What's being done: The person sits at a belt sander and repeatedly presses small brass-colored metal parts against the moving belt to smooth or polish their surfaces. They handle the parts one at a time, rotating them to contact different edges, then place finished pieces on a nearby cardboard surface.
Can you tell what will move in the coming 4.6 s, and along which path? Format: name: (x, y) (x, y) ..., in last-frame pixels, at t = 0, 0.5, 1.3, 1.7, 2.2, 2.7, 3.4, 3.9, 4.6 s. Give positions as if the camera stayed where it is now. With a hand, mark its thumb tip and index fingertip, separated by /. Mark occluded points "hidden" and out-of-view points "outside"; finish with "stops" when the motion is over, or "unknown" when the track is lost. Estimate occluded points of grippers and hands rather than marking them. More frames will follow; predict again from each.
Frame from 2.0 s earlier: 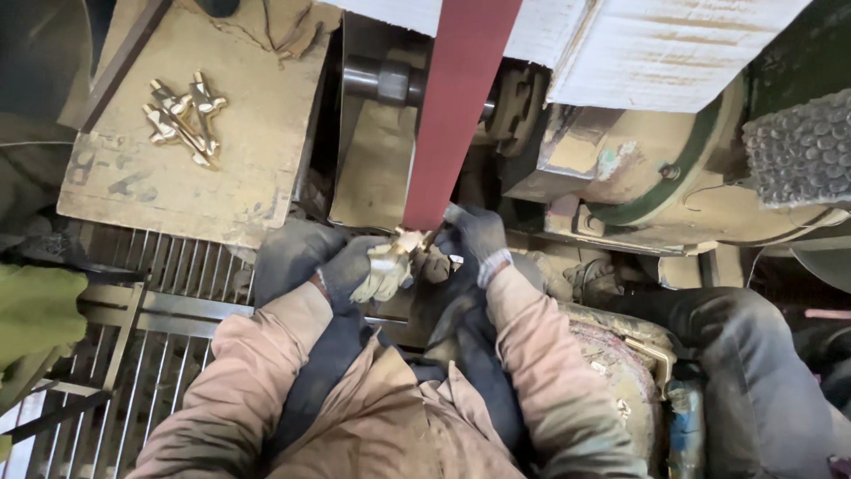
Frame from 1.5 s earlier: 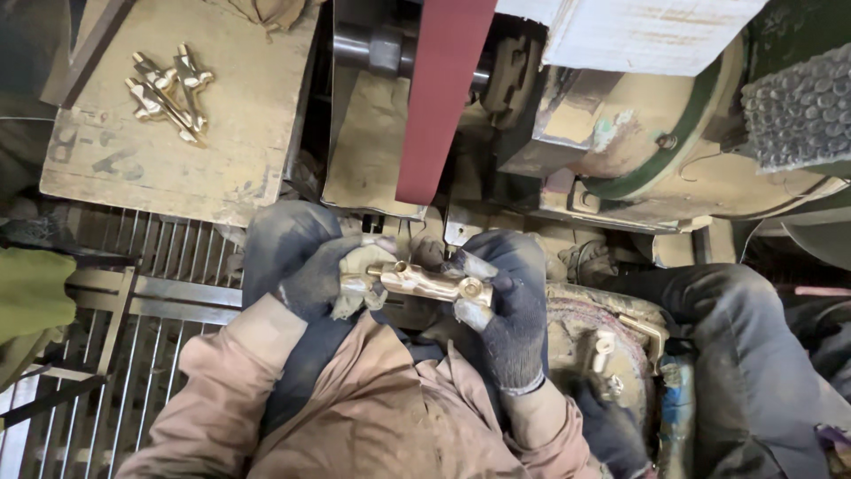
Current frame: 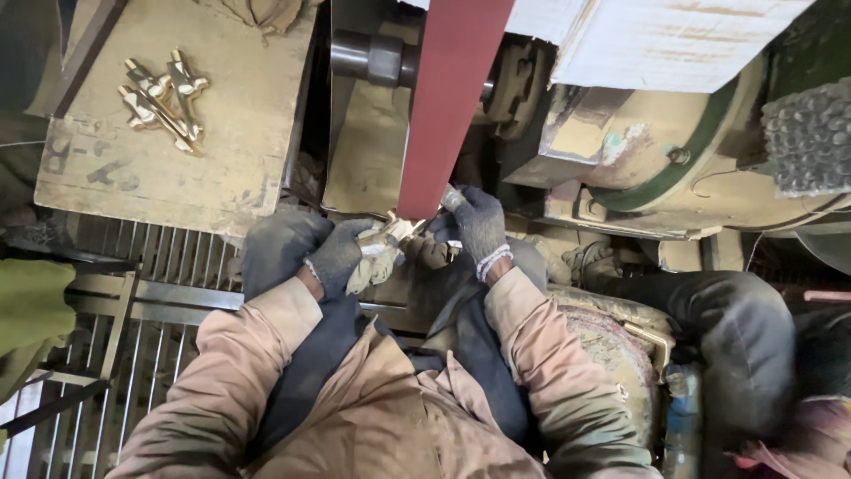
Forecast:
brass tap body: (407, 230) (396, 281) (391, 211) (392, 212) (393, 217) (394, 215) (390, 217) (399, 283) (429, 304)
dirty beige rag: (374, 263) (352, 294) (351, 215) (361, 221) (354, 223) (355, 222) (354, 229) (346, 297) (369, 321)
left hand: (394, 240)/(401, 235) (365, 290)/(381, 259) (377, 199)/(376, 169) (374, 202)/(380, 189) (368, 194)/(374, 177) (371, 199)/(376, 182) (371, 185)/(381, 197) (355, 296)/(365, 257) (396, 328)/(389, 279)
right hand: (444, 187)/(438, 189) (454, 281)/(445, 261) (435, 224)/(429, 216) (433, 209)/(428, 215) (435, 228)/(437, 222) (434, 227)/(432, 221) (425, 226)/(424, 227) (449, 297)/(453, 272) (483, 325)/(453, 273)

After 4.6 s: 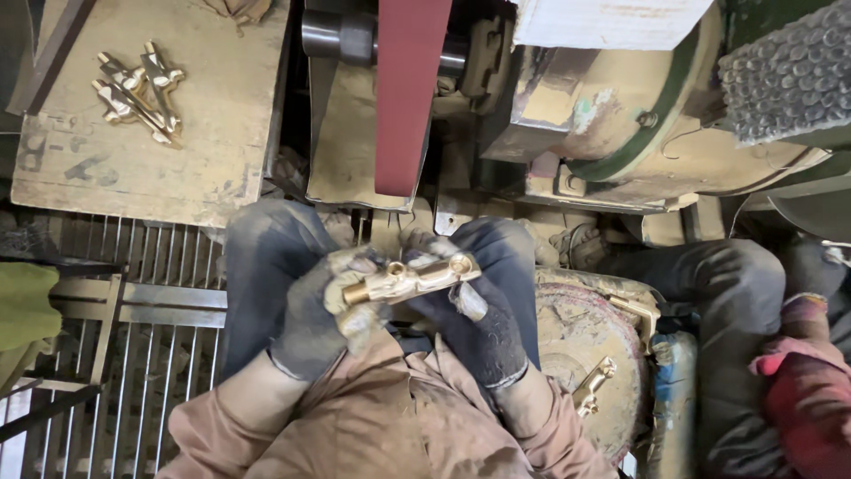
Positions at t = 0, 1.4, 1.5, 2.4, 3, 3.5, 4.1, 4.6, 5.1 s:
brass tap body: (412, 279) (406, 228) (405, 213) (399, 203) (401, 205) (399, 207) (403, 208) (416, 262) (427, 290)
dirty beige rag: (354, 301) (345, 248) (348, 238) (361, 224) (357, 232) (359, 234) (366, 237) (356, 276) (359, 302)
left hand: (381, 306)/(372, 258) (365, 249)/(369, 226) (369, 235)/(373, 213) (382, 195)/(387, 192) (378, 203)/(386, 191) (374, 213)/(383, 200) (378, 213)/(387, 209) (373, 265)/(389, 249) (374, 288)/(389, 263)
right hand: (465, 294)/(435, 249) (428, 247)/(436, 220) (426, 232)/(434, 203) (423, 193)/(427, 192) (427, 205)/(430, 185) (432, 202)/(429, 188) (438, 186)/(432, 194) (448, 278)/(448, 253) (452, 312)/(458, 272)

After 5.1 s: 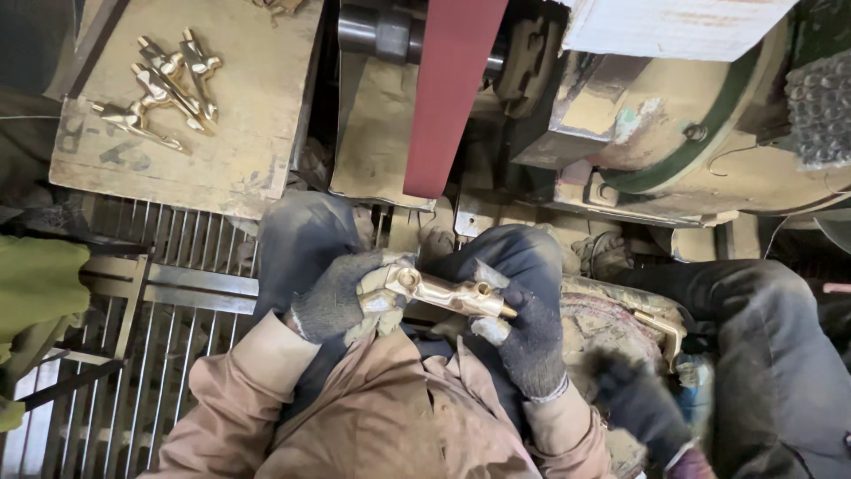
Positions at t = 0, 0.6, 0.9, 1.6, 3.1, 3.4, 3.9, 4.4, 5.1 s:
brass tap body: (449, 294) (425, 210) (429, 205) (453, 232) (430, 203) (430, 203) (423, 239) (492, 295) (604, 390)
dirty beige rag: (380, 302) (373, 239) (383, 232) (392, 253) (383, 228) (380, 230) (373, 244) (378, 264) (268, 248)
left hand: (396, 290)/(413, 265) (390, 219)/(400, 213) (400, 209)/(405, 214) (406, 236)/(420, 225) (399, 200)/(411, 198) (393, 200)/(405, 200) (394, 225)/(405, 210) (389, 256)/(401, 227) (298, 273)/(261, 223)
right hand: (474, 319)/(482, 278) (467, 206)/(454, 206) (465, 196)/(454, 205) (484, 244)/(488, 226) (462, 191)/(454, 193) (459, 197)/(453, 197) (444, 265)/(438, 251) (498, 343)/(494, 303) (595, 404)/(596, 400)

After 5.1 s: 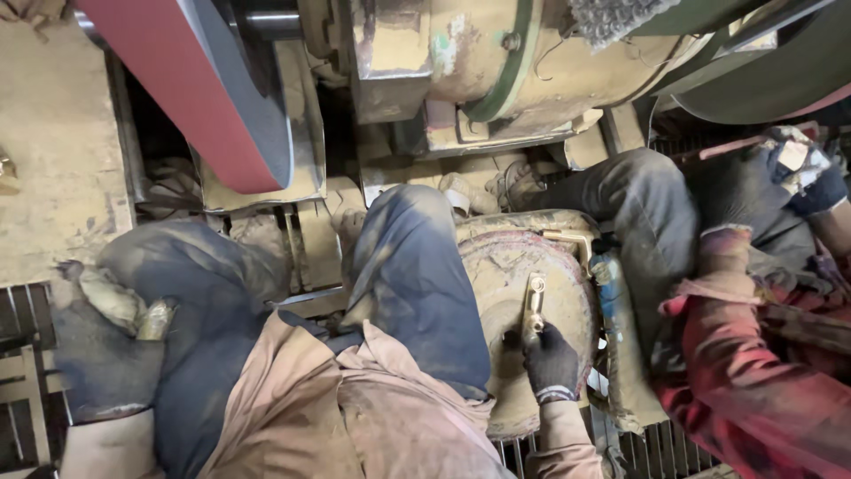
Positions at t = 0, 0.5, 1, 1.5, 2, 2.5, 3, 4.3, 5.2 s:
brass tap body: (533, 311) (524, 307) (508, 299) stops
brass tap body: outside outside outside outside outside (282, 315) (343, 292) (300, 193) (296, 194)
dirty beige rag: (112, 298) (74, 275) outside outside outside (249, 359) (243, 305) (262, 217) (278, 231)
left hand: (166, 312)/(90, 274) (112, 266)/(63, 247) outside outside outside (287, 371)/(279, 328) (236, 292)/(255, 267) (290, 213)/(280, 190) (304, 224)/(298, 205)
right hand: (530, 326)/(532, 322) (497, 253)/(498, 234) (372, 247)/(370, 236) (368, 244)/(366, 229) (368, 243)/(367, 232) (343, 303)/(321, 301) (346, 313)/(327, 281) (331, 197)/(338, 168) (296, 157)/(291, 123)

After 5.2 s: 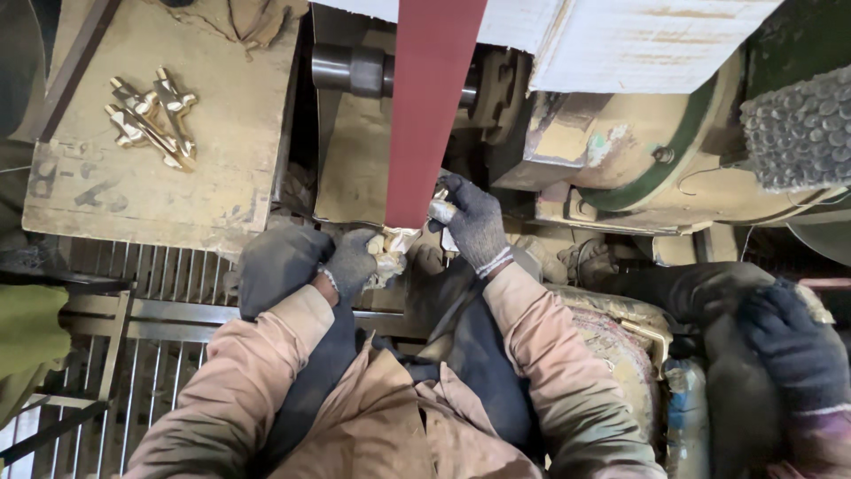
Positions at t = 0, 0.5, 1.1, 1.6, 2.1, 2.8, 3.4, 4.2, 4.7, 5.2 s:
brass tap body: (410, 232) (404, 237) (401, 234) (406, 287) (420, 318) (385, 224) (381, 221) (381, 218) (382, 221) (380, 227)
dirty beige rag: (386, 259) (383, 267) (381, 260) (352, 288) (351, 309) (334, 231) (350, 233) (350, 236) (348, 237) (345, 242)
left hand: (409, 259)/(408, 241) (408, 258)/(410, 245) (403, 244)/(406, 234) (376, 299)/(386, 261) (360, 327)/(373, 274) (356, 216)/(358, 183) (366, 208)/(369, 194) (366, 203)/(371, 202) (358, 198)/(370, 197) (360, 195)/(380, 211)
right hand: (427, 203)/(429, 173) (423, 184)/(421, 178) (425, 176)/(421, 184) (449, 301)/(455, 262) (464, 350)/(457, 304) (426, 240)/(422, 223) (425, 213)/(416, 219) (421, 218)/(419, 225) (426, 237)/(422, 231) (417, 237)/(412, 240)

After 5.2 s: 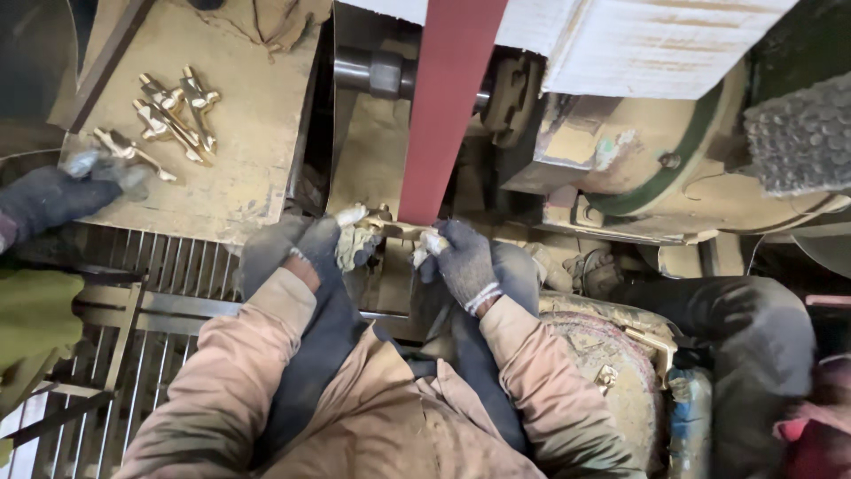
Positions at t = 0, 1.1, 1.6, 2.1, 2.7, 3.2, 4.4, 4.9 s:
brass tap body: (391, 226) (432, 363) (433, 316) (422, 232) stops
dirty beige rag: (356, 239) (378, 326) (361, 322) (363, 251) (374, 245) (378, 245) (376, 252) (382, 257)
left hand: (373, 194)/(392, 211) (396, 321)/(404, 299) (379, 327)/(387, 296) (382, 242)/(387, 227) (392, 229)/(395, 217) (398, 222)/(401, 233) (389, 232)/(395, 230) (399, 235)/(391, 247)
right hand: (427, 238)/(422, 241) (431, 343)/(416, 334) (454, 340)/(454, 305) (438, 248)/(445, 223) (447, 232)/(449, 214) (443, 216)/(448, 217) (455, 226)/(448, 216) (457, 211)/(452, 224)

